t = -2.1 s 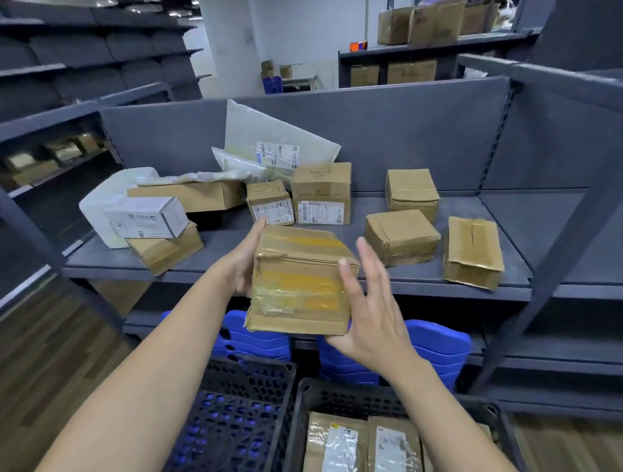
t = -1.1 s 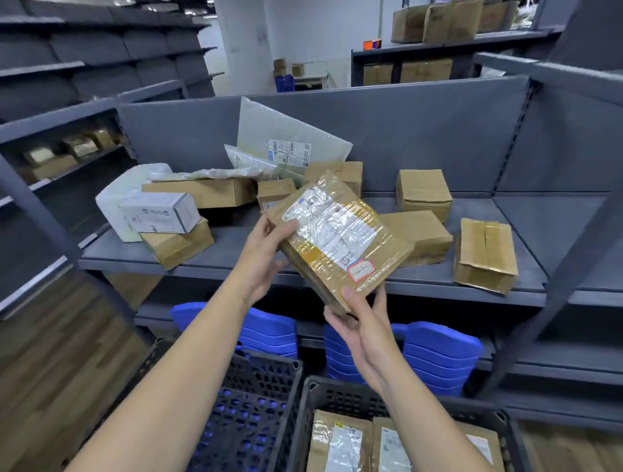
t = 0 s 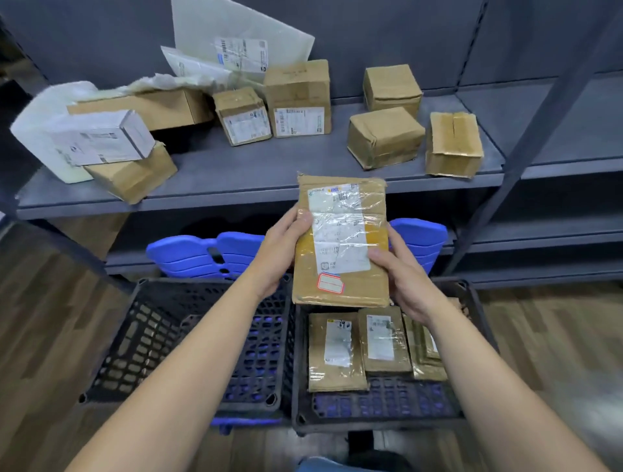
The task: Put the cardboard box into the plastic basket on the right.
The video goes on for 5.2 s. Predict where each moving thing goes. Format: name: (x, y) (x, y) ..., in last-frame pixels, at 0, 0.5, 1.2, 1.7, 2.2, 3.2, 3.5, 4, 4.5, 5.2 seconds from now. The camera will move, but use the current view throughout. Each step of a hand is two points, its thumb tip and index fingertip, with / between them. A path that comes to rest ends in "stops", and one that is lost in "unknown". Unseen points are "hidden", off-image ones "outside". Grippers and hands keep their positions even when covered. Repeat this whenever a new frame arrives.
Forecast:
cardboard box with yellow tape and red-edged sticker: (341, 240) (337, 274) (344, 333) (332, 329) (330, 323) (333, 333) stops
small cardboard box with red-logo label: (386, 137) (386, 137) (386, 137) (386, 137) (386, 137) (386, 137) (386, 137) (380, 130) (355, 118) (369, 153)
left hand: (310, 216)/(321, 211) (308, 257)/(321, 262) (338, 389)/(322, 308) (322, 354)/(320, 321) (332, 356)/(319, 321) (335, 236)/(336, 232) (351, 187)/(343, 181) (372, 142)/(352, 116) (325, 100)/(326, 99) (355, 122)/(349, 127)
right hand: (364, 252)/(373, 220) (355, 269)/(348, 259) (357, 319)/(354, 315) (343, 316)/(347, 317) (325, 346)/(333, 316) (364, 261)/(364, 242) (386, 183)/(396, 163) (398, 138)/(411, 109) (369, 146)/(378, 131) (377, 198)/(389, 156)

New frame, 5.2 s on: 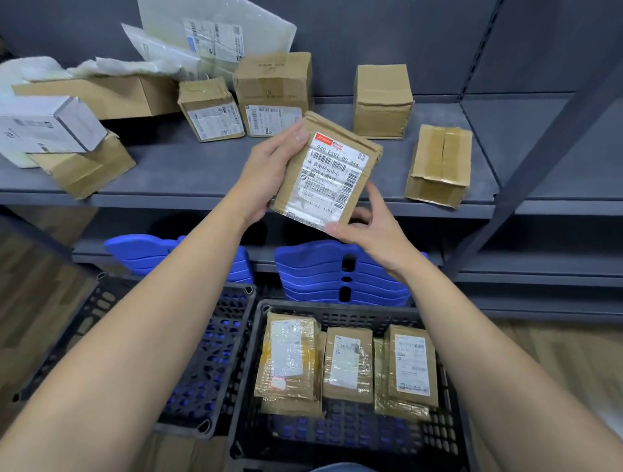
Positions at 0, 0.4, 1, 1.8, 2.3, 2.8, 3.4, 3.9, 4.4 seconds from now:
small cardboard box with red-logo label: (326, 173) (329, 196) (334, 188) (359, 161) (330, 115) (318, 169) (337, 157) (254, 123) (345, 165)
left hand: (306, 137)/(309, 138) (310, 163)/(323, 164) (312, 151)/(316, 129) (280, 145)/(291, 138) (314, 102)/(330, 121) (294, 187)/(298, 200) (306, 125)/(309, 125) (282, 154)/(305, 148) (307, 139)/(303, 133)
right hand: (323, 230)/(356, 176) (325, 253)/(358, 192) (340, 244)/(373, 181) (362, 205)/(340, 212) (355, 223)/(337, 214) (336, 199)/(369, 117) (328, 227)/(339, 202) (336, 259)/(345, 238) (397, 191)/(355, 205)

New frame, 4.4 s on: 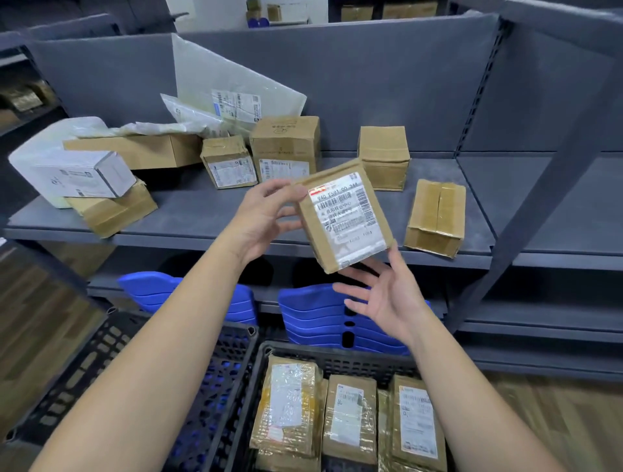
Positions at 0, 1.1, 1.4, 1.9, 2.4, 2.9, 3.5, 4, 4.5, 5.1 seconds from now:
small cardboard box with red-logo label: (346, 215) (344, 271) (363, 304) (349, 411) (357, 453) outside outside stops
left hand: (309, 196)/(306, 189) (312, 226)/(305, 240) (354, 361)/(339, 279) (336, 396)/(327, 351) outside/(335, 403) outside/(336, 431) outside/(327, 440) outside/(342, 453) outside/(340, 458) (382, 435)/(378, 425)
right hand: (393, 242)/(354, 253) (361, 270)/(366, 244) (381, 301)/(377, 280) (362, 402)/(363, 377) (362, 429)/(380, 420) outside/(382, 448) outside outside/(361, 454) outside (393, 462)/(398, 438)

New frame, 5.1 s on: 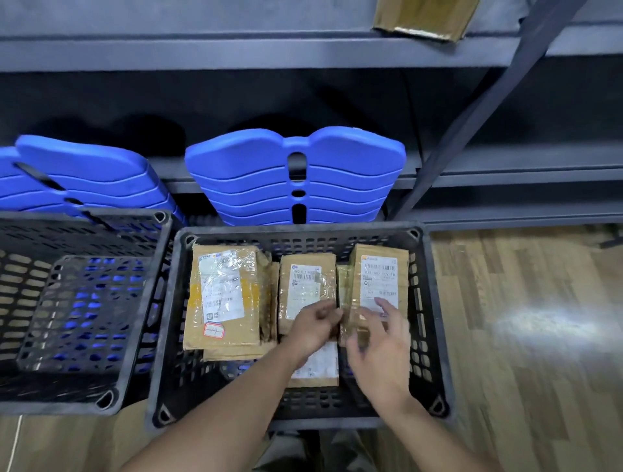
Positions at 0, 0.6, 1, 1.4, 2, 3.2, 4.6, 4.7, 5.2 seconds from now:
long cardboard box with blue-marked label: (424, 18) (424, 18) (424, 18) (424, 18) (424, 18) outside (98, 86) (96, 75) (38, 59)
left hand: (343, 310)/(338, 300) (367, 313)/(354, 292) (358, 310)/(345, 285) (343, 278)/(333, 252) (237, 238)/(227, 191) (199, 96)/(184, 53) outside outside outside
right hand: (355, 335)/(361, 312) (375, 332)/(385, 298) (380, 321)/(382, 292) (367, 290)/(370, 271) (307, 230)/(319, 188) outside outside outside (77, 84)/outside

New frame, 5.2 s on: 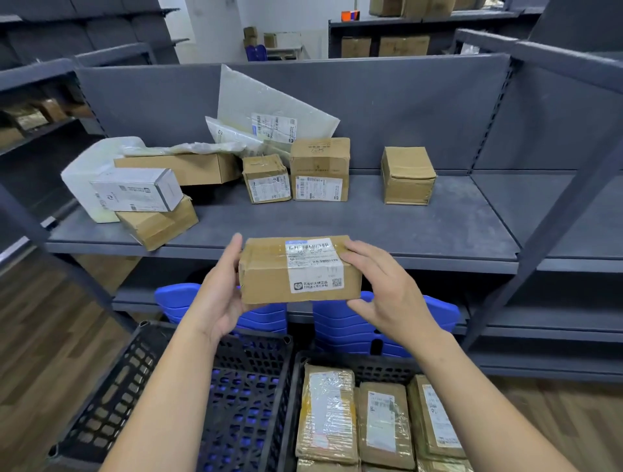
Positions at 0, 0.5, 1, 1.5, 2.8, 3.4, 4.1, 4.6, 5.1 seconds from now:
long cardboard box with blue-marked label: (300, 270) (367, 218) (326, 252) (352, 266) (332, 221) (318, 236) (316, 247) (303, 245) (285, 249)
left hand: (240, 237)/(269, 251) (236, 250)/(256, 256) (282, 254)/(288, 205) (308, 266)/(313, 222) (277, 218)/(273, 210) (261, 201)/(266, 193) (263, 191)/(285, 193) (299, 190)/(319, 174) (309, 188)/(319, 179)
right hand: (353, 297)/(342, 250) (377, 249)/(349, 249) (365, 266)/(345, 282) (392, 272)/(365, 297) (394, 217)/(385, 205) (351, 277)/(376, 220) (343, 284)/(335, 255) (338, 269)/(302, 270) (291, 291)/(287, 274)

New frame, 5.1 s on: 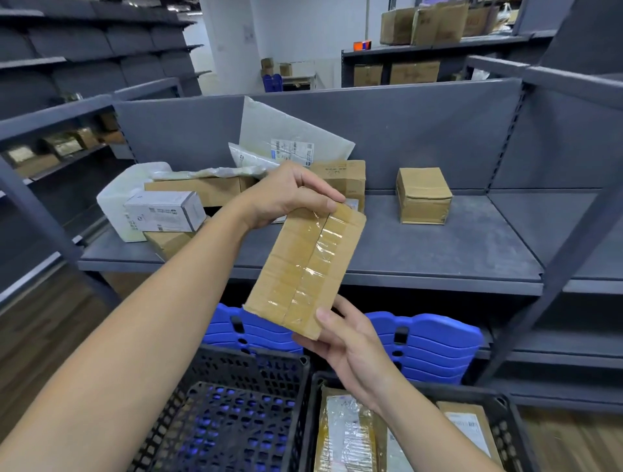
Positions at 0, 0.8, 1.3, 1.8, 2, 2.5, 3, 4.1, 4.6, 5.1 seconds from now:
long cardboard box with blue-marked label: (306, 269) (356, 235) (347, 238) (399, 331) (423, 410) outside outside outside outside outside
left hand: (330, 210)/(340, 202) (309, 207)/(322, 196) (297, 192)/(309, 190) (358, 323)/(358, 293) (377, 372)/(375, 366) outside outside outside outside outside
right hand: (313, 310)/(308, 293) (374, 271)/(372, 255) (356, 295)/(375, 264) (424, 341)/(428, 300) (444, 396)/(453, 382) outside outside outside outside outside

